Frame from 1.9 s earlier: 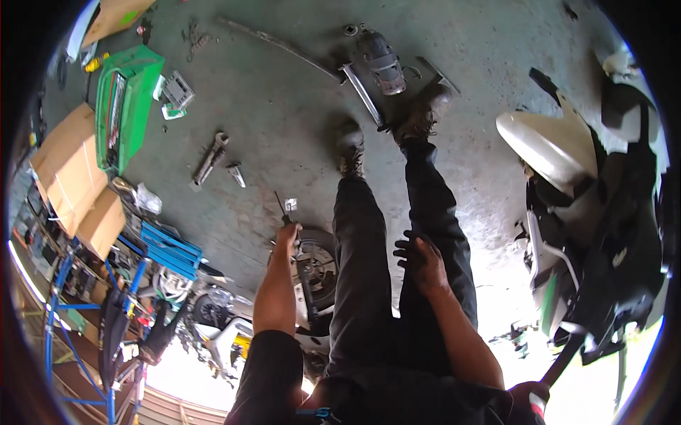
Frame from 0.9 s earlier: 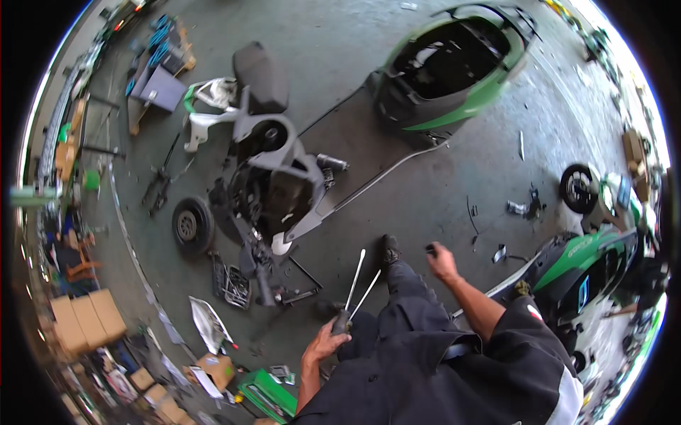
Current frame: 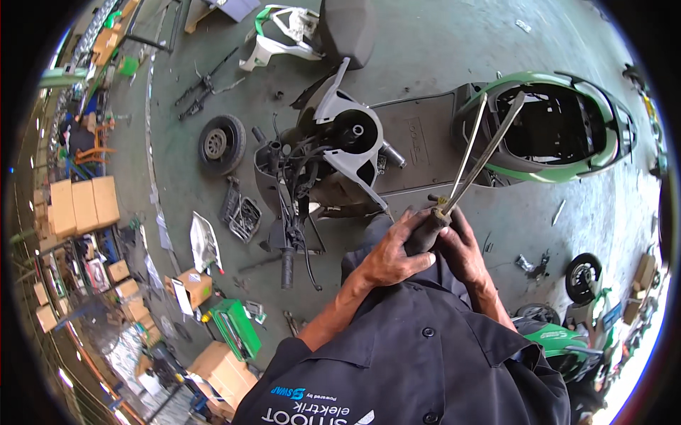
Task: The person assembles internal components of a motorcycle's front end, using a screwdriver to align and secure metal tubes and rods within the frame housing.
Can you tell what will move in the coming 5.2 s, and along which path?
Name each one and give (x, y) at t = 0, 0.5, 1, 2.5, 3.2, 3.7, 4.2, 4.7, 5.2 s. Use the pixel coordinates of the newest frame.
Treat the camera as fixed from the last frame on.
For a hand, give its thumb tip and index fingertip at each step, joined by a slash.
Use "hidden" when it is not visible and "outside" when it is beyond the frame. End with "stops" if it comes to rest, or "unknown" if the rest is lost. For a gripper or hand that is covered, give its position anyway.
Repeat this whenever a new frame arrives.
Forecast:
long black-handled flat screwdriver: (468, 178) (354, 164) (270, 214) (441, 71) (441, 66) (388, 87) (492, 90) (290, 127) (296, 178)
yellow-and-black-handled screwdriver: (458, 181) (421, 143) (417, 130) (409, 101) (407, 101) (378, 116) (431, 121) (422, 150) (407, 157)
left hand: (430, 257)/(431, 209) (370, 235)/(352, 206) (327, 228)/(323, 234) (429, 99)/(413, 86) (433, 99)/(418, 85) (401, 114)/(387, 104) (472, 130)/(461, 99) (328, 156)/(324, 153) (313, 210)/(309, 208)
right hand: (447, 225)/(435, 204) (453, 172)/(452, 156) (445, 134)/(441, 125) unknown

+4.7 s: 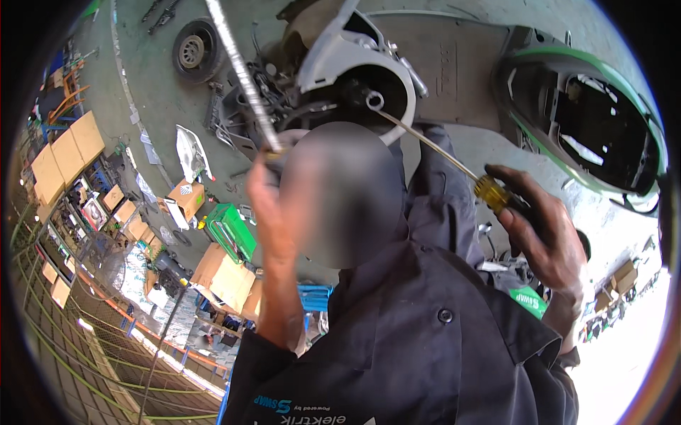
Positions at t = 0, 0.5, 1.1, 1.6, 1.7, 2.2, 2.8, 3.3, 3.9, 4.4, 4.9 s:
long black-handled flat screwdriver: (253, 101) (274, 150) (240, 160) (200, 189) (203, 177) (231, 193) (248, 192) (257, 186) (329, 115) (382, 103) (384, 97)
yellow-and-black-handled screwdriver: (463, 170) (438, 171) (470, 178) (269, 198) (279, 194) (273, 197) (287, 191) (301, 188) (326, 152) (378, 114) (382, 105)
stepped metal socket tube: (417, 83) (417, 83) (417, 83) (417, 83) (417, 83) (410, 80) hidden hidden (412, 107) (401, 97) (390, 98)
left hand: (317, 152)/(311, 139) (299, 200)/(293, 190) (289, 210)/(285, 199) (262, 186)/(270, 195) (270, 179)/(277, 184) (317, 190)/(305, 192) (335, 182)/(321, 188) (344, 181)/(326, 181) (354, 166)/(343, 169) (380, 157)/(374, 153) (387, 162)/(382, 158)
right hand: (507, 215)/(498, 173) (469, 219)/(464, 177) (462, 263)/(469, 211) (440, 131)/(438, 120) (439, 106)/(442, 102) (414, 99)/(427, 88) (419, 90)/(432, 90) (443, 91)/(446, 98) (487, 133)/(513, 121) (462, 67)/(456, 111) (431, 117)/(462, 110)

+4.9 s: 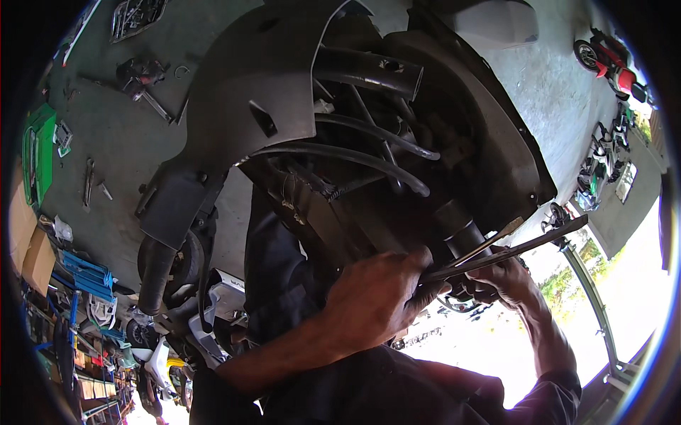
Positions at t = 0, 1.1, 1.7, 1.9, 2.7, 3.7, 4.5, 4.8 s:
long black-handled flat screwdriver: (490, 259) (478, 248) (389, 195) (375, 196) (377, 200) (473, 252) (490, 264) (491, 264)
yellow-and-black-handled screwdriver: (473, 253) (445, 245) (379, 246) (374, 266) (386, 246) (435, 244) (456, 254) (458, 252)
stepped metal socket tube: (464, 238) (468, 236) (490, 297) (472, 300) (491, 277) (465, 247) (468, 247) (466, 242)
left hand: (439, 292)/(419, 276) (425, 284)/(414, 269) (404, 271)/(379, 268) (401, 270)/(367, 270) (410, 271)/(376, 258) (429, 276)/(408, 267) (436, 280)/(421, 271) (436, 283)/(420, 271)
right hand: (471, 271)/(469, 263) (459, 268)/(463, 261) (463, 333)/(465, 306) (443, 336)/(448, 307) (468, 301)/(494, 267) (483, 263)/(462, 266) (492, 257)/(462, 270) (471, 274)/(483, 246)

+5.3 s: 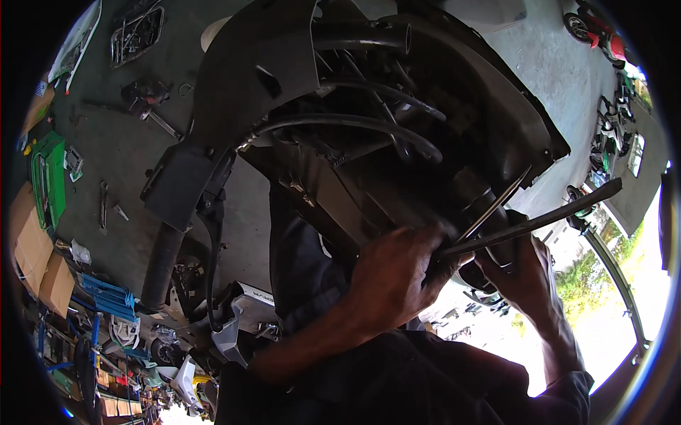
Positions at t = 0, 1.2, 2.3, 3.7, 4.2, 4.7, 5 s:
long black-handled flat screwdriver: (511, 232) (514, 229) (523, 270) (413, 362) (415, 361) outside (456, 393)
yellow-and-black-handled screwdriver: (479, 223) (479, 220) (481, 254) (386, 239) (382, 229) (426, 345) (427, 272)
stepped metal socket tube: (485, 212) (481, 209) (487, 230) (383, 130) stops
left hand: (458, 262)/(441, 248) (459, 257)/(440, 251) (449, 293)/(441, 249) (423, 264)/(369, 274) (425, 268)/(364, 266) (453, 350)/(425, 336) (460, 328)/(429, 306)
right hand: (488, 255)/(504, 219) (484, 262)/(487, 228) (489, 291)/(495, 247) (369, 142)/(376, 146) (374, 149)/(373, 144) (441, 331)/(408, 303) (450, 306)/(443, 274)

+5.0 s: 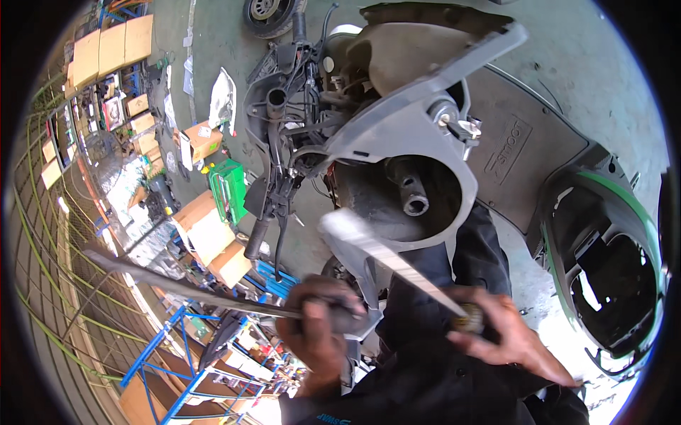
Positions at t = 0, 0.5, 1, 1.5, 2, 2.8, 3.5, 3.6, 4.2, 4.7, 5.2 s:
long black-handled flat screwdriver: (234, 304) (315, 148) (384, 134) (384, 145) (330, 135) (333, 77) (359, 126) (364, 127) (370, 145) (387, 115) (375, 118)
yellow-and-black-handled screwdriver: (426, 285) (501, 272) (492, 290) (477, 283) (457, 305) (420, 301) (433, 290) (436, 289) (446, 269) (474, 279) (501, 280)
left hand: (308, 304)/(335, 290) (346, 188)/(360, 187) (384, 187)/(385, 159) (388, 192)/(394, 154) (368, 178)/(379, 147) (375, 165)/(387, 132) (393, 165)/(400, 133) (392, 166)/(402, 135) (396, 172)/(405, 143) (387, 180)/(394, 150) (379, 183)/(380, 155)
right hand: (453, 341)/(451, 295) (502, 359)/(522, 298) (487, 353)/(515, 297) (479, 349)/(500, 296) (467, 382)/(474, 319) (436, 363)/(427, 312) (439, 349)/(444, 310) (441, 347)/(448, 305) (456, 317)/(459, 273) (486, 358)/(491, 311) (502, 355)/(521, 306)

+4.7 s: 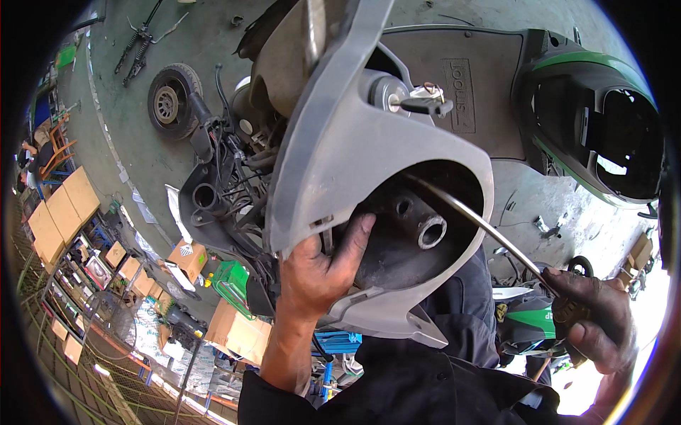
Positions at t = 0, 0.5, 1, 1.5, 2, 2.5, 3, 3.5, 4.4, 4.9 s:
long black-handled flat screwdriver: (317, 149) (309, 160) (327, 223) (338, 178) (324, 172) (303, 194) (284, 215) (267, 233) (263, 225) (187, 263)
yellow-and-black-handled screwdriver: (521, 258) (545, 234) (557, 254) (564, 234) (545, 258) (505, 300) (499, 310) (490, 323) (446, 324) (470, 312)
left hand: (363, 218)/(350, 181) (358, 225)/(339, 196) (359, 211)/(337, 184) (373, 193)/(352, 152) (367, 197)/(341, 162) (334, 219)/(296, 173) (307, 219)/(275, 190) (315, 224)/(292, 206) (302, 219)/(283, 193) (246, 261)/(246, 253)
right hand: (581, 333)/(555, 274) (589, 305)/(581, 247) (616, 304)/(605, 250) (600, 319)/(611, 255) (577, 334)/(588, 266) (547, 355)/(548, 285) (563, 359)/(552, 306) (552, 372)/(539, 321) (496, 413)/(481, 355) (480, 400)/(494, 333)

